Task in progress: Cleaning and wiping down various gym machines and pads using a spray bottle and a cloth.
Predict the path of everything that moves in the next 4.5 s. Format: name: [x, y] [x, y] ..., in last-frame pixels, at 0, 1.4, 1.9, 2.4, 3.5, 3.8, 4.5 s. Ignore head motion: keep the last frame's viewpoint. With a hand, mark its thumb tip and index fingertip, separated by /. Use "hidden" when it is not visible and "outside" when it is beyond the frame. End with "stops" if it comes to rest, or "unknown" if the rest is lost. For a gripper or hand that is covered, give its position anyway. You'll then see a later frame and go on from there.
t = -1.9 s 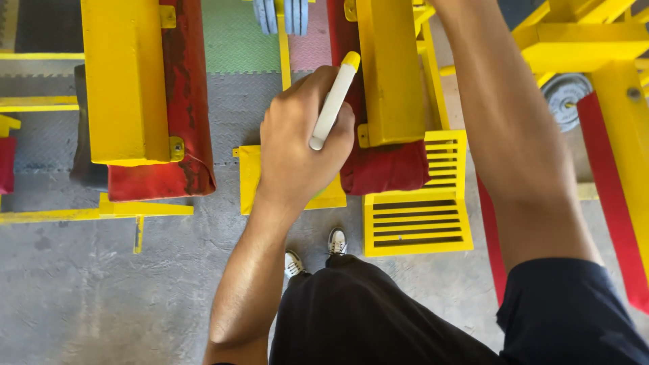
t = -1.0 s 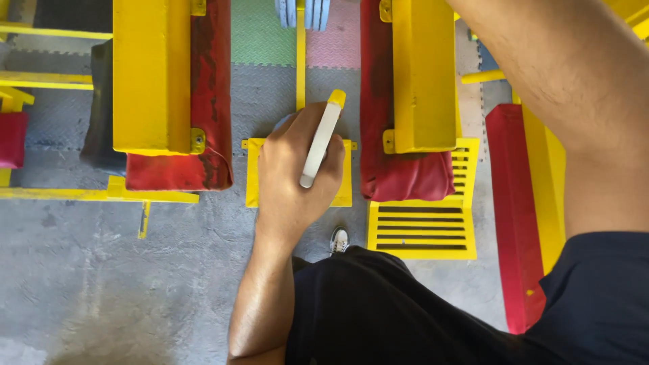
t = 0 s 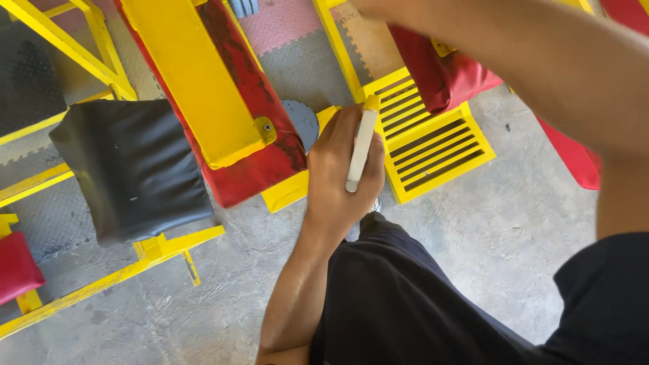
green spray bottle with white trigger head: [358, 164] [318, 264] [245, 273] [168, 286] [228, 273] [283, 252] [352, 186]
dirty grey-white cloth: hidden [334, 140] [226, 183] [215, 71] [295, 156] [341, 86] [251, 26]
left hand: [369, 134]/[370, 107] [308, 241]/[300, 224] [238, 253]/[230, 232] [166, 263]/[158, 236] [236, 246]/[233, 224] [296, 218]/[284, 199] [351, 154]/[321, 138]
right hand: [384, 46]/[385, 39] [368, 151]/[352, 124] [257, 202]/[235, 194] [226, 136]/[224, 130] [314, 161]/[298, 158] [352, 112]/[347, 84] [279, 66]/[266, 65]

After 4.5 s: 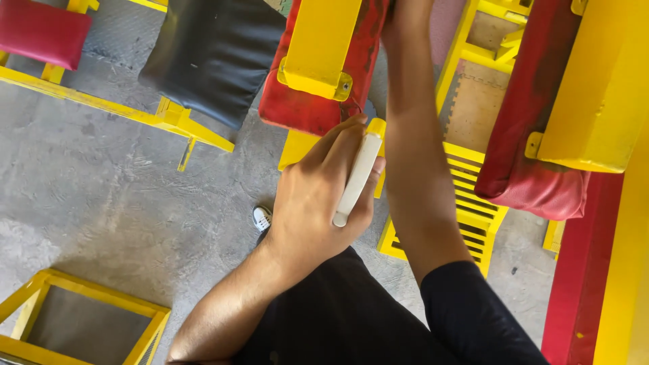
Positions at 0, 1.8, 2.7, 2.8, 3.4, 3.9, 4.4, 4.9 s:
green spray bottle with white trigger head: [355, 185] [179, 100] [241, 14] [246, 5] outside outside outside outside
dirty grey-white cloth: [389, 12] hidden outside outside outside outside outside outside
left hand: [376, 161]/[366, 129] [216, 60]/[222, 50] outside outside outside outside outside outside

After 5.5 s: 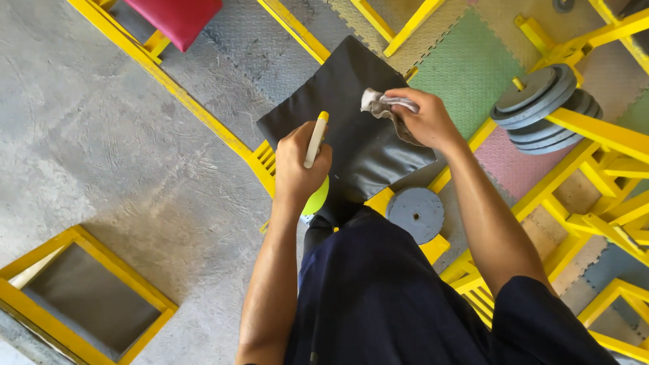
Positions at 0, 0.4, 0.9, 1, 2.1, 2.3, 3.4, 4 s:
green spray bottle with white trigger head: [315, 165] [318, 151] [354, 84] [355, 84] [359, 46] [383, 16] outside outside
dirty grey-white cloth: [386, 109] [381, 90] [392, 58] [388, 58] outside outside outside outside
left hand: [320, 143]/[322, 130] [324, 129]/[325, 120] [357, 62]/[355, 51] [357, 60]/[356, 50] [358, 24]/[355, 19] outside outside outside
right hand: [392, 108]/[387, 94] [389, 90]/[384, 76] [397, 58]/[389, 48] [395, 57]/[387, 47] outside outside outside outside

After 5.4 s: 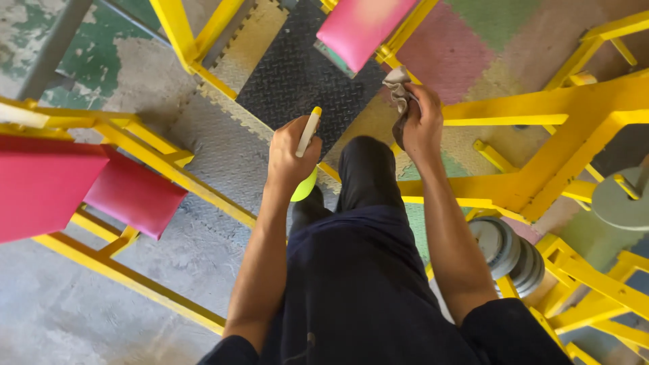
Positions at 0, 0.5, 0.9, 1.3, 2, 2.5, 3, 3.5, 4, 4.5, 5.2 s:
green spray bottle with white trigger head: [305, 157] [341, 93] [360, 62] [361, 53] [342, 51] [334, 48] [337, 45] [340, 42] [352, 26] [394, 13] [394, 6]
dirty grey-white cloth: [401, 96] [402, 64] [400, 43] [393, 42] [354, 5] [334, 22] outside [390, 31] [352, 20] outside [391, 5]
left hand: [313, 137]/[313, 127] [350, 69]/[351, 66] [363, 43]/[364, 43] [363, 39]/[364, 37] [343, 46]/[343, 37] [335, 44]/[333, 33] [338, 41]/[336, 34] [342, 40]/[341, 30] [354, 22]/[354, 11] [397, 8]/outside [401, 0]/outside
right hand: [415, 102]/[408, 86] [413, 62]/[408, 51] [406, 40]/[399, 36] [402, 40]/[393, 37] [348, 18]/[342, 2] [327, 40]/[323, 34] [351, 7]/outside [389, 47]/[387, 28] [355, 34]/[341, 21] outside [384, 20]/[385, 4]

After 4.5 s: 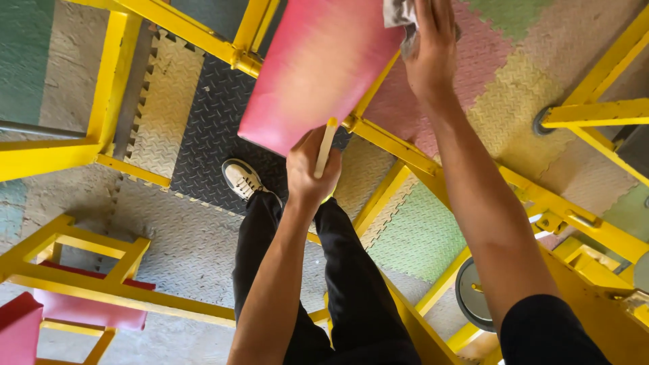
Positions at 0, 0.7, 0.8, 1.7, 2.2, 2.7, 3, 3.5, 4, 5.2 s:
green spray bottle with white trigger head: [323, 160] [324, 140] [322, 136] [289, 81] [281, 84] [301, 94] [319, 87] [381, 80] [413, 49] [360, 29]
dirty grey-white cloth: [406, 18] [333, 75] [321, 100] [341, 51] [288, 20] outside [319, 30] outside [457, 26] outside
left hand: [329, 149]/[331, 126] [334, 125]/[333, 101] [331, 122]/[331, 101] [296, 66]/[301, 52] [288, 67]/[289, 45] [307, 83]/[306, 53] [327, 76]/[328, 50] [387, 68]/[397, 40] [423, 34]/[425, 20] [372, 12]/outside
right hand: [418, 32]/outside [326, 100]/[324, 76] [314, 121]/[313, 99] [318, 64]/[309, 56] [275, 56]/[264, 21] outside [324, 56]/[303, 44] [427, 8]/outside [455, 49]/[470, 15] outside

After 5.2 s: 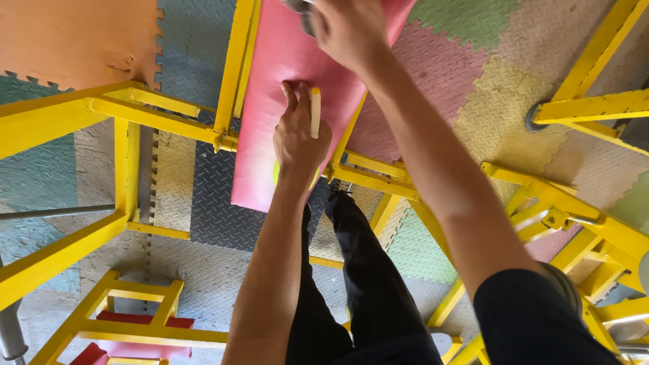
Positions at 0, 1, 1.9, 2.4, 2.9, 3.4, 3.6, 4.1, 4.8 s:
green spray bottle with white trigger head: [304, 134] [306, 157] [283, 199] [319, 205] [329, 266] [277, 364] outside outside [165, 348]
dirty grey-white cloth: [304, 12] [296, 18] [285, 116] [384, 18] [378, 157] [406, 219] [427, 241] [477, 352] outside
left hand: [311, 120]/[300, 81] [307, 144]/[299, 103] [284, 185]/[281, 167] [324, 191]/[324, 177] [334, 248]/[329, 216] [288, 344]/[285, 310] outside/[258, 340] outside [155, 303]/[78, 233]
right hand: [323, 12]/outside [324, 21]/[317, 15] [282, 132]/[263, 114] [389, 43]/[368, 13] [391, 158]/[369, 150] [423, 230]/[392, 201] [458, 264]/[416, 221] outside/[520, 302] outside

